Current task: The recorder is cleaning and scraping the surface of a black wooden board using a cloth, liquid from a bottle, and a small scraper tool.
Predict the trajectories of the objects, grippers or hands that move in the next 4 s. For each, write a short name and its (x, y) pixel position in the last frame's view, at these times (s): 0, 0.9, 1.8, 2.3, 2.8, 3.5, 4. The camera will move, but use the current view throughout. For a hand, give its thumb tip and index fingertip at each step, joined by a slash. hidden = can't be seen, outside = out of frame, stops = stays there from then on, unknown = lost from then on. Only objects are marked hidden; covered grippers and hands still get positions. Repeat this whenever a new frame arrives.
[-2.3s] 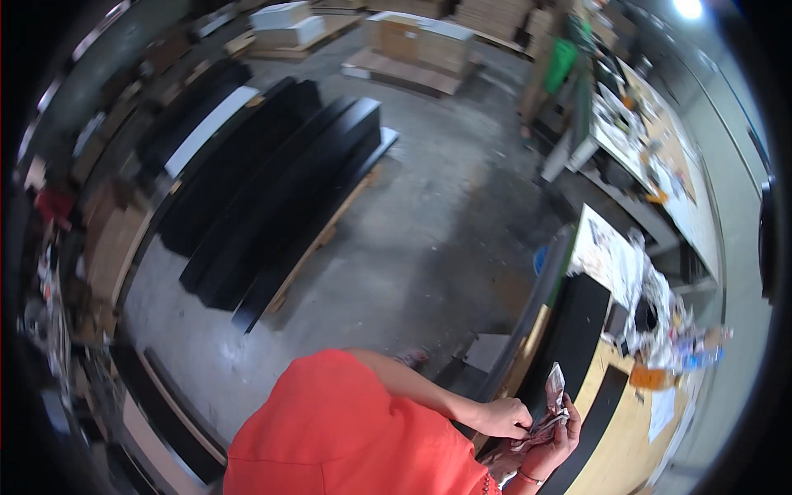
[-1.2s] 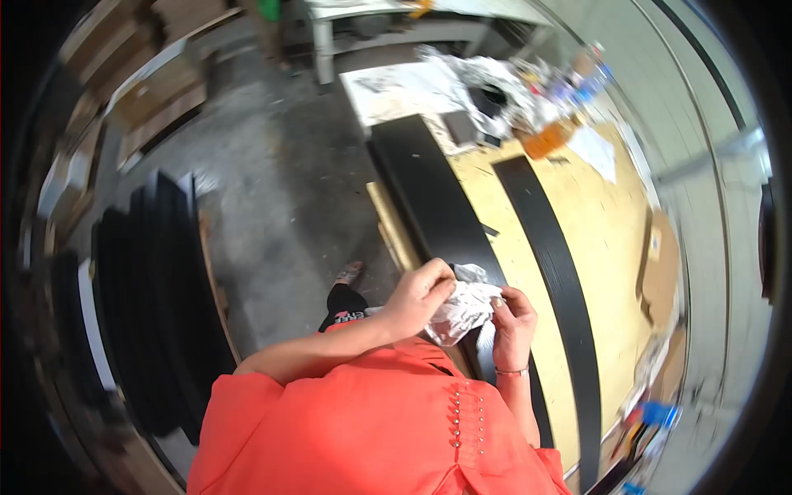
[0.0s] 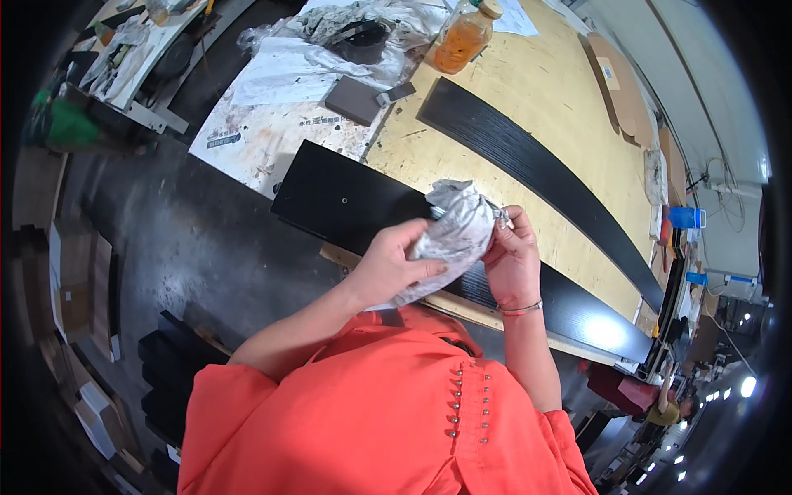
stained white cloth: (450, 235) (419, 174) (429, 192) (425, 190) (343, 194) (294, 158) (262, 158)
plastic bottle of orange liquid: (463, 41) (462, 38) (498, 154) (515, 143) (488, 52) (471, 42) (471, 42)
left hand: (448, 263)/(449, 240) (394, 184)/(394, 142) (422, 162)/(431, 146) (419, 161)/(428, 149) (311, 194)/(312, 176) (309, 180)/(316, 163) (278, 165)/(282, 150)
right hand: (496, 221)/(501, 215) (446, 45)/(467, 32) (508, 179)/(498, 138) (523, 157)/(513, 129) (476, 68)/(488, 42) (492, 222)/(490, 201) (489, 242)/(491, 241)

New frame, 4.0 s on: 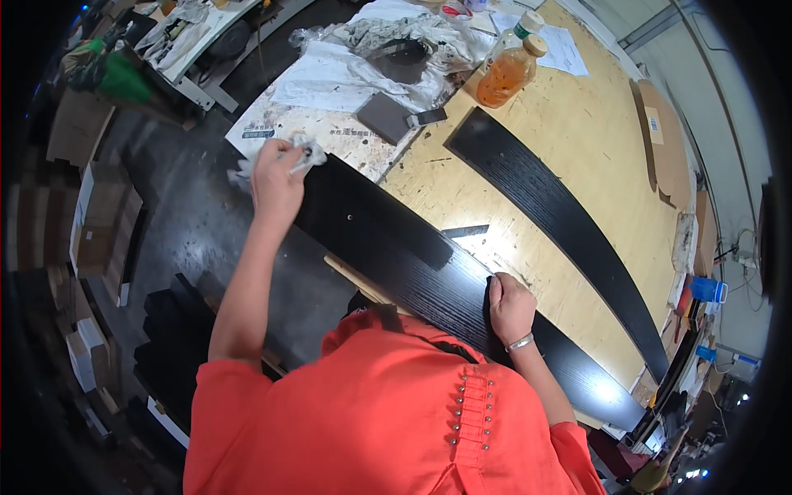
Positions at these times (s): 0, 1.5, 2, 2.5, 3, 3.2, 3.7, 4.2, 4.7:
stained white cloth: (287, 158) (301, 153) (305, 158) (295, 173) (294, 173) (300, 145) (310, 154) (325, 179) (369, 262)
left hand: (300, 168)/(306, 155) (312, 161)/(299, 149) (366, 194)/(336, 146) (367, 190)/(341, 146) (356, 181)/(345, 146) (303, 147)/(301, 132) (314, 158)/(311, 146) (345, 195)/(343, 173) (395, 297)/(399, 290)

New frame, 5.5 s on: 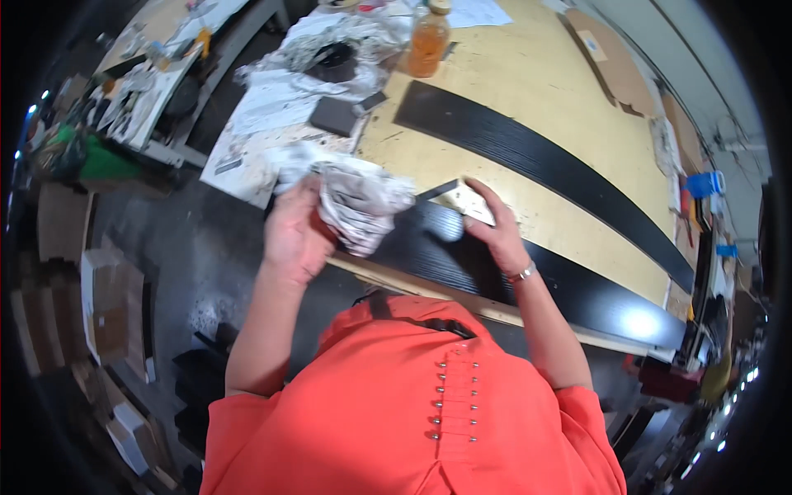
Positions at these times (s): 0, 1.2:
stained white cloth: (353, 198) (474, 238)
left hand: (311, 182)/(330, 171) (425, 216)/(430, 213)
right hand: (461, 224)/(467, 183) (457, 276)/(462, 246)

